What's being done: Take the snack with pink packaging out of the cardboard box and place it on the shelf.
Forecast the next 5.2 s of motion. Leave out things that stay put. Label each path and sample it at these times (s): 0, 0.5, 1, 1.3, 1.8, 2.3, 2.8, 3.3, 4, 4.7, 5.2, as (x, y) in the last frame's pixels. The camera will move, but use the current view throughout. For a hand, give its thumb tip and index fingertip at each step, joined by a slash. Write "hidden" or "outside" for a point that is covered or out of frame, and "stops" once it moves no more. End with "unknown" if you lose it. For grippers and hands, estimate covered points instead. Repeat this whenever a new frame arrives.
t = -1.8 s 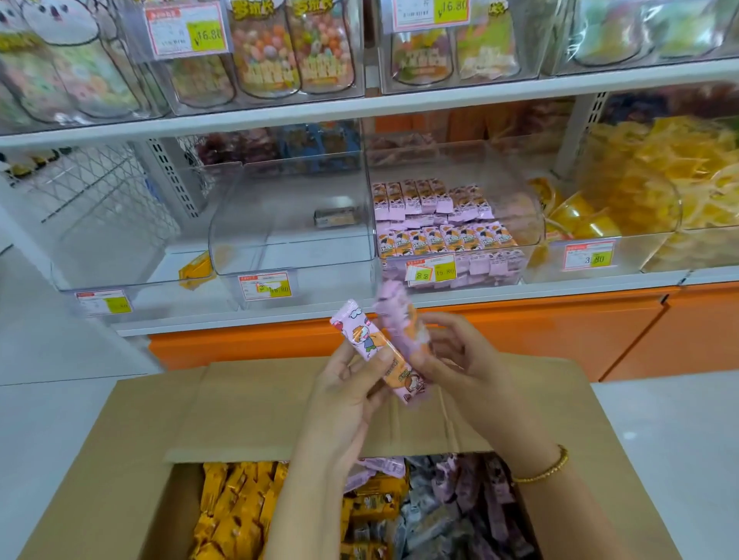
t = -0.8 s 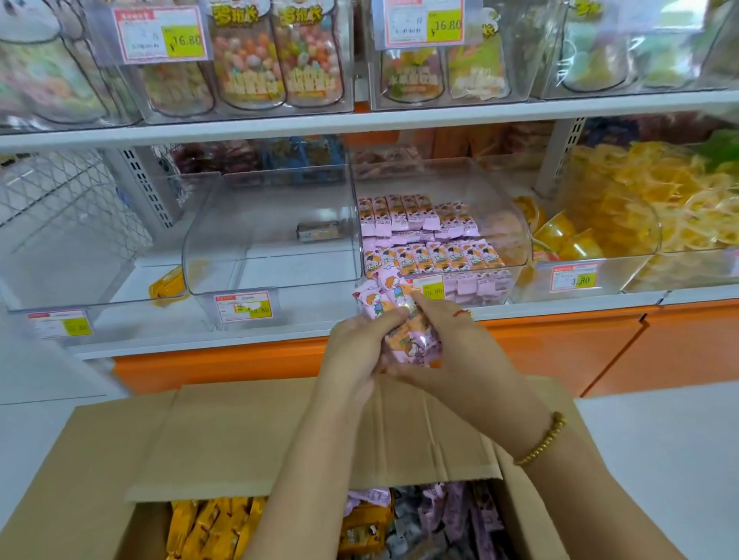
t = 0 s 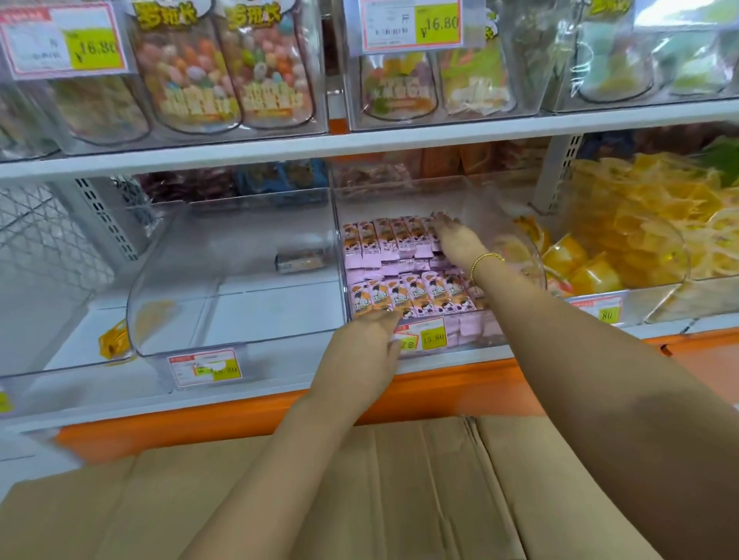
pair of pink snack packets: hidden hidden hidden hidden hidden outside outside outside (410, 265) (373, 297) (373, 297)
left hand: (400, 325)/(404, 287) (369, 462)/(337, 516) outside outside outside outside outside outside (349, 325)/(331, 294) (315, 465)/(312, 503) outside
right hand: (434, 224)/(436, 222) (424, 446)/(471, 468) outside outside outside outside outside outside/(383, 539) (409, 273)/(420, 249) (354, 381)/(392, 410) outside

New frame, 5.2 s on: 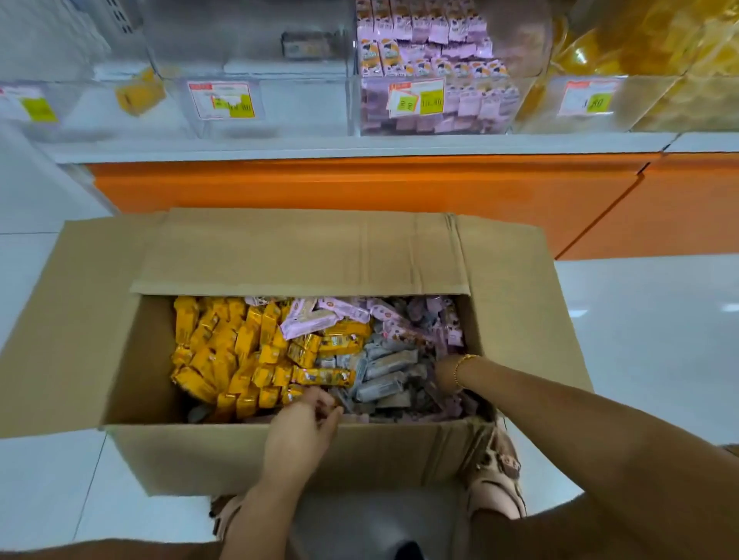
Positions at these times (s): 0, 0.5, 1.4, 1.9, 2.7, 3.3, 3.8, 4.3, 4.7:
pair of pink snack packets: hidden (415, 392) (321, 289) (305, 258) (400, 108) (416, 56) (423, 58) stops
left hand: (339, 405)/(333, 406) (354, 395)/(356, 396) (316, 301)/(322, 287) (292, 267)/(297, 251) (359, 80)/(390, 102) (367, 101)/(349, 53) (303, 208)/(299, 242) (291, 372)/(282, 355) (308, 340)/(297, 326)
right hand: (438, 388)/(444, 386) (392, 390)/(405, 396) (331, 307)/(362, 281) (334, 258)/(330, 223) (410, 116)/(393, 63) (408, 45)/(433, 79) (360, 164)/(392, 179) (366, 341)/(369, 301) (351, 333)/(355, 301)

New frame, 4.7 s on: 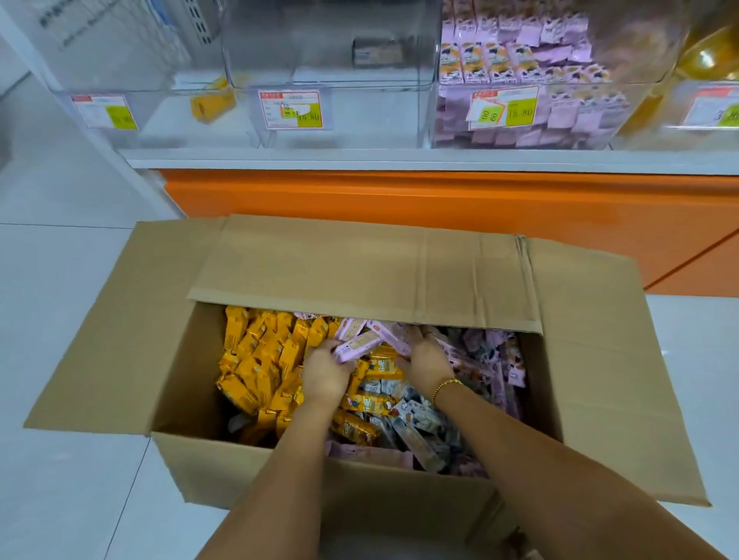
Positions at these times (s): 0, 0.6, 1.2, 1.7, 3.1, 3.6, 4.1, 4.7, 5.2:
pair of pink snack packets: (374, 341) (361, 347) (394, 289) (423, 248) (570, 25) (563, 62) stops
pair of pink snack packets: hidden hidden hidden hidden hidden hidden (438, 344) (425, 379) (378, 341)
left hand: (355, 362)/(344, 345) (300, 326)/(314, 340) (384, 294)/(381, 294) (418, 285)/(404, 242) (499, 100)/(501, 69) (456, 141)/(454, 150) (362, 396)/(363, 404) (372, 407)/(366, 406) (376, 347)/(365, 324)
right hand: (399, 357)/(407, 322) (433, 335)/(415, 332) (441, 278)/(404, 281) (461, 256)/(436, 249) (553, 25)/(600, 54) (597, 54)/(585, 79) (464, 384)/(453, 352) (427, 398)/(429, 368) (387, 341)/(378, 335)

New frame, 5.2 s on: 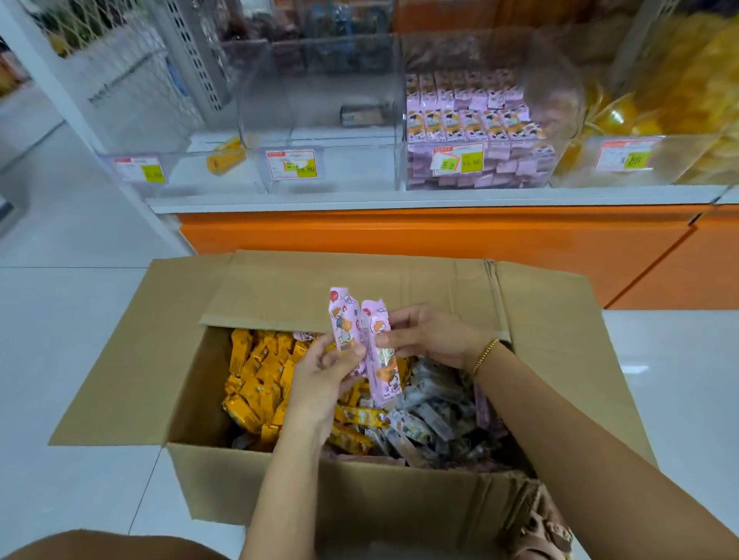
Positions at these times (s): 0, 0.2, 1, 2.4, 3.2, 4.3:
pair of pink snack packets: (365, 343) (374, 327) (411, 181) (538, 116) (540, 123) (540, 123)
pair of pink snack packets: hidden hidden hidden hidden (390, 332) (375, 318)
cardboard box flap: (358, 285) (358, 285) (358, 285) (358, 285) (340, 277) (366, 223)
left hand: (364, 349)/(355, 333) (377, 349)/(369, 334) (426, 193)/(423, 185) (492, 150)/(497, 122) (330, 314)/(343, 311) (321, 237)/(311, 192)
right hand: (373, 344)/(365, 341) (382, 316)/(373, 310) (411, 224)/(427, 160) (509, 137)/(534, 128) (443, 372)/(453, 386) (384, 343)/(389, 307)

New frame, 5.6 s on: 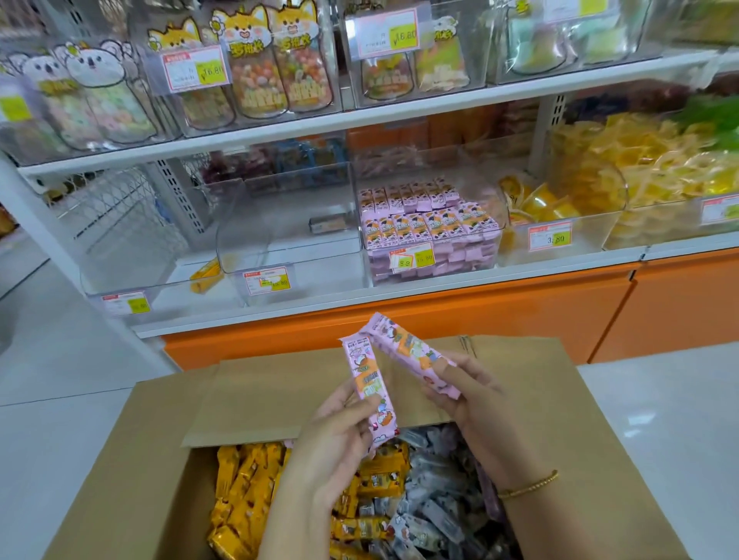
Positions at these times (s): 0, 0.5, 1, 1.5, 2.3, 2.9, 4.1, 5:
pair of pink snack packets: (389, 369) (373, 356) (373, 303) (405, 183) (376, 184) (457, 150) (458, 189) (457, 189)
left hand: (382, 403)/(385, 372) (386, 374)/(388, 363) (378, 321)/(375, 311) (371, 219)/(373, 209) (371, 218)/(369, 203) (428, 185)/(433, 156) (463, 196)/(443, 193) (420, 264)/(408, 265)
right hand: (430, 366)/(426, 361) (417, 346)/(403, 310) (411, 281)/(367, 265) (396, 186)/(431, 193) (374, 186)/(391, 178) (462, 165)/(469, 162) (477, 170)/(490, 182) (485, 216)/(499, 202)

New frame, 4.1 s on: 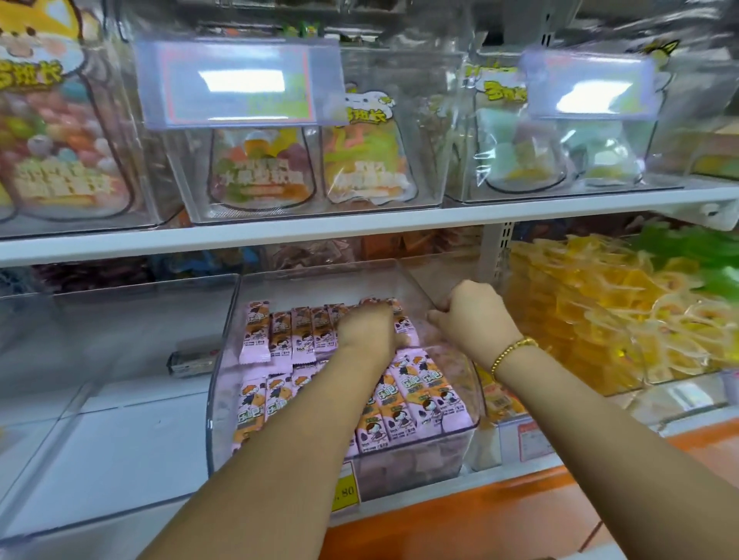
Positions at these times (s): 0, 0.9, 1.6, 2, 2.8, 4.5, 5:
pair of pink snack packets: outside outside outside outside outside hidden (313, 397)
left hand: (407, 336)/(379, 327) outside unknown
right hand: (426, 307)/(447, 325) (445, 393)/(464, 365) outside outside outside unknown

